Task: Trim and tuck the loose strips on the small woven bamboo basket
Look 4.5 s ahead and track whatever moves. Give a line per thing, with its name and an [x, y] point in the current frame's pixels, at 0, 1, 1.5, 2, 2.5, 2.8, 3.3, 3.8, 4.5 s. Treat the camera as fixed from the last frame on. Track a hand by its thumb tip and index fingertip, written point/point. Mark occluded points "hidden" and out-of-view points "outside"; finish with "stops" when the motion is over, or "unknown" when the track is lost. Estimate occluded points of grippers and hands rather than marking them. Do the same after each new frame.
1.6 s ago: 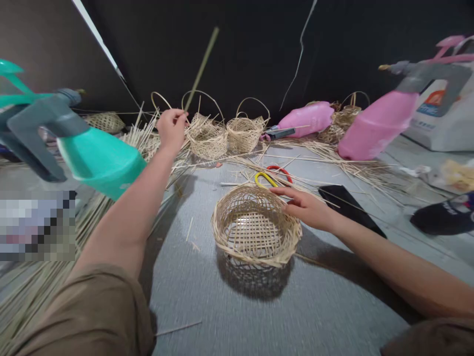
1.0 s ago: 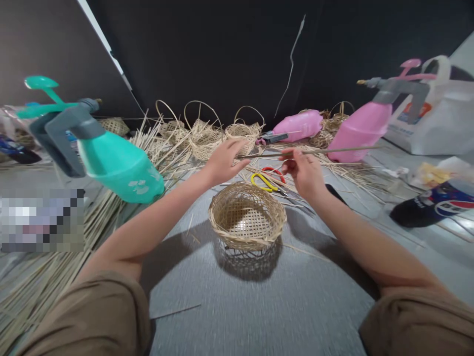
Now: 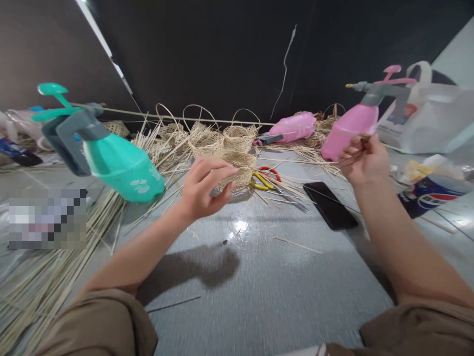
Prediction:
long bamboo strip: [237, 122] [276, 141] [280, 135] [277, 137] [271, 142] [265, 144] [265, 145] [264, 163] [254, 192]
scissors with red and yellow handles: [274, 184] [274, 184] [274, 184] [274, 184] [269, 180] [262, 189] [267, 215] [278, 215] [318, 183]
left hand: [229, 182]/[239, 175] [238, 166]/[241, 173] [236, 164]/[236, 172] [235, 165]/[236, 173] [236, 166]/[238, 175] [234, 168]/[237, 177] [237, 171]/[240, 178] [253, 189]/[259, 189] [246, 225]/[249, 227]
right hand: [372, 134]/[364, 137] [277, 202]/[278, 180] [284, 185]/[283, 185] [301, 156]/[297, 150] [266, 180]/[273, 179] [265, 196]/[267, 191] [278, 224]/[267, 228] [285, 225]/[290, 222] [307, 197]/[311, 196]

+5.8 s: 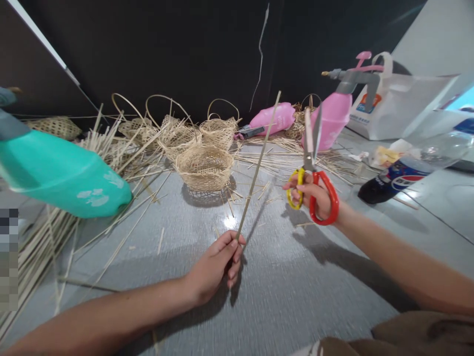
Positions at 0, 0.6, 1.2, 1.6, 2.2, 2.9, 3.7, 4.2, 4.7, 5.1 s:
long bamboo strip: [252, 188] [256, 207] [261, 218] [260, 216] [261, 219] [256, 207] [209, 132] [227, 156] [120, 118] [104, 117]
scissors with red and yellow handles: [311, 175] [286, 176] [289, 175] [288, 175] [287, 176] [289, 174] [286, 186] [276, 187] [287, 180] [282, 186]
left hand: [246, 239]/[242, 246] [250, 245]/[247, 254] [255, 255]/[253, 264] [253, 251]/[251, 260] [255, 254]/[254, 264] [249, 245]/[248, 253] [190, 101]/[191, 94] [258, 184]/[257, 187] [153, 119]/[156, 124] [131, 114]/[133, 118]
right hand: [295, 186]/[292, 183] [277, 175]/[274, 180] [280, 169]/[277, 180] [282, 168]/[276, 182] [283, 164]/[279, 186] [284, 164]/[278, 182] [266, 208]/[269, 200] [262, 204]/[266, 199] [291, 195]/[277, 186] [293, 202]/[278, 200]

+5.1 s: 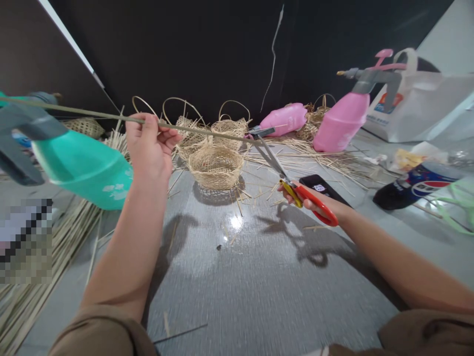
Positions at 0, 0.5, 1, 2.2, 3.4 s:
small woven bamboo basket: [216, 167] [216, 167] [216, 167] [237, 164] [236, 163]
long bamboo strip: [130, 119] [142, 119] [145, 123] [160, 120] [160, 121]
scissors with red and yellow handles: [292, 187] [289, 193] [282, 197] [286, 204] [286, 204]
left hand: [152, 116]/[154, 119] [180, 125]/[180, 128] [177, 126]/[178, 129] [216, 147]/[211, 151] [213, 147]/[211, 151]
right hand: [303, 203]/[287, 201] [291, 200]/[286, 206] [278, 203]/[286, 204] [302, 191]/[301, 186] [332, 195]/[334, 184]

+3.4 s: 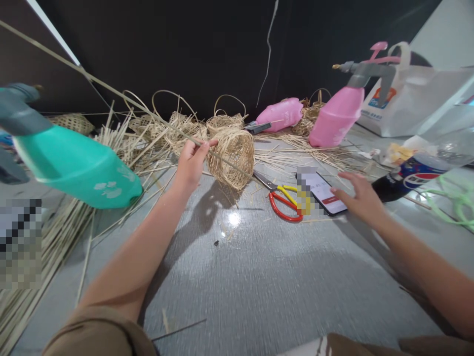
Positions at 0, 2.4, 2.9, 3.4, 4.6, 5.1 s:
small woven bamboo basket: [232, 158] hidden [223, 207] [217, 188] [232, 208] [222, 199]
long bamboo strip: [152, 115] [307, 84] [227, 92] [265, 82] [358, 105] [371, 98]
right hand: [328, 189]/[329, 178] [288, 121]/[274, 159] [255, 169]/[247, 172] [253, 173]/[251, 178] [373, 74]/[335, 101] [368, 101]/[357, 110]

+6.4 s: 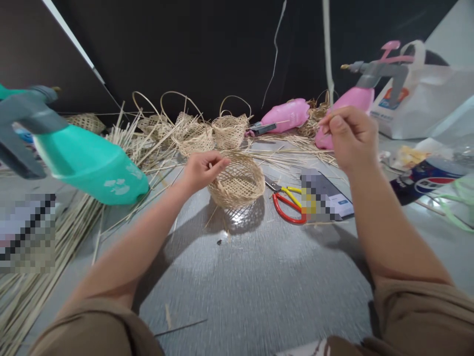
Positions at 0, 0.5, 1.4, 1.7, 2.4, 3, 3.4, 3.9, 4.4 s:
small woven bamboo basket: [236, 182] [233, 182] [235, 178] [230, 179] [214, 184] stops
long bamboo strip: [330, 84] [210, 163] [265, 140] [292, 87] [196, 112] [209, 53] [210, 69] [193, 80] [250, 143]
left hand: [232, 161]/[221, 173] [177, 163]/[202, 132] [232, 199]/[230, 200] unknown
right hand: [330, 117]/[319, 129] [283, 152]/[278, 160] [289, 151]/[284, 154] [292, 139]/[287, 141] [283, 146]/[280, 151] [251, 101]/[248, 126] [245, 118]/[243, 138] [262, 116]/[266, 125] [269, 150]/[266, 156]

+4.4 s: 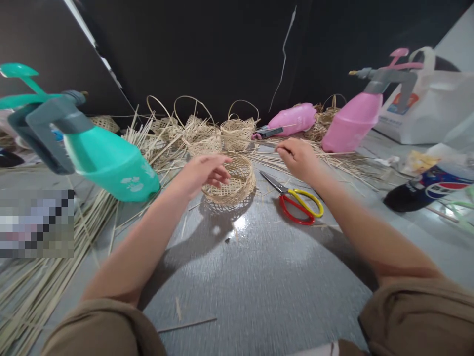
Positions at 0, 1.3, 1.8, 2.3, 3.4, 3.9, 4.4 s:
small woven bamboo basket: [230, 182] [230, 182] [230, 182] [230, 182] [230, 182] [229, 184] [250, 197]
long bamboo strip: [259, 144] [237, 146] [235, 154] [236, 159] [242, 164] [242, 172] [274, 81]
scissors with red and yellow handles: [290, 198] [310, 200] [316, 201] [325, 200] [294, 183] [292, 195] [292, 195]
left hand: [222, 156]/[228, 159] [202, 143]/[211, 146] [208, 148]/[217, 152] [212, 152]/[221, 154] [222, 154]/[230, 161] [232, 160]/[235, 174] [231, 185]/[242, 184]
right hand: [278, 151]/[274, 157] [304, 221]/[308, 206] [311, 218]/[315, 213] [313, 215]/[320, 206] [292, 188]/[303, 192] [255, 180]/[257, 187] [275, 130]/[277, 141]

